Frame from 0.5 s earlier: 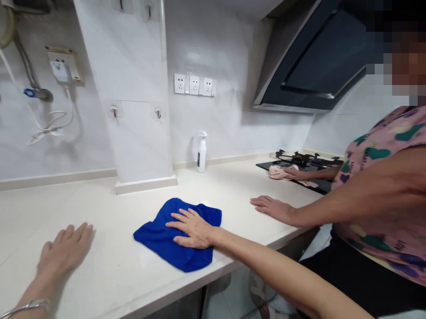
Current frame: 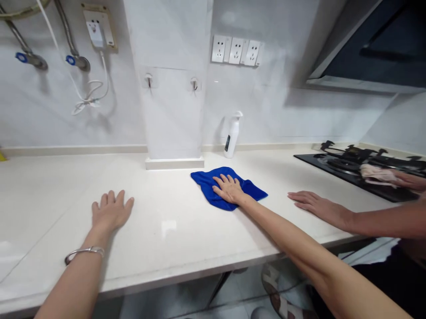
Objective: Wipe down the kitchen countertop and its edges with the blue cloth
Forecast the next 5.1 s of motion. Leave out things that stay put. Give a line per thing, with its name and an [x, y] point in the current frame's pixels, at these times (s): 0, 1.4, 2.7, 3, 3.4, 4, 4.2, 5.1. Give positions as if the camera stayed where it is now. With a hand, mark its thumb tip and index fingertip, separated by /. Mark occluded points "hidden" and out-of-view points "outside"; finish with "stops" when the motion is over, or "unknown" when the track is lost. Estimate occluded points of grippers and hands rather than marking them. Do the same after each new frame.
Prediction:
blue cloth: [226, 188] [142, 237] [150, 223] [158, 197] [177, 189] [189, 196] stops
left hand: [130, 199]/[122, 193] [125, 197]/[123, 193] [117, 186]/[125, 191] [124, 190]/[126, 195] [119, 197]/[122, 196] [172, 221]/[180, 205] [180, 218]/[186, 205] [173, 215]/[176, 214]
right hand: [212, 188]/[214, 179] [126, 239]/[111, 235] [139, 232]/[129, 217] [142, 202]/[138, 192] [167, 188]/[165, 180] [200, 191]/[193, 185] [204, 193]/[199, 181] [206, 176]/[202, 174]

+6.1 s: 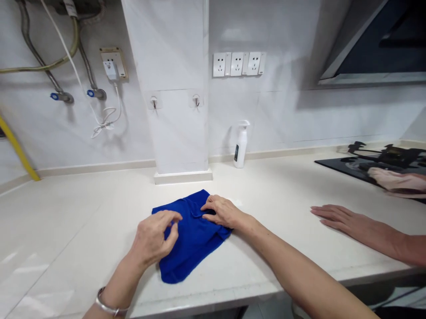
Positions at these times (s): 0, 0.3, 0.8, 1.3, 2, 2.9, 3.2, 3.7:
blue cloth: [190, 234] [191, 235] [192, 230] [108, 275] [65, 243] [147, 202] [180, 208] [187, 243]
left hand: [175, 227]/[181, 221] [187, 240]/[186, 217] [209, 221]/[207, 210] [130, 256]/[131, 236] [95, 217]/[85, 215] [165, 191]/[155, 188] [197, 203]/[190, 194] [206, 244]/[198, 222]
right hand: [203, 216]/[201, 212] [225, 186]/[219, 192] [223, 190]/[224, 200] [226, 198]/[223, 202] [215, 208]/[214, 209] [214, 208]/[212, 208] [212, 206]/[211, 206] [215, 210]/[214, 211]

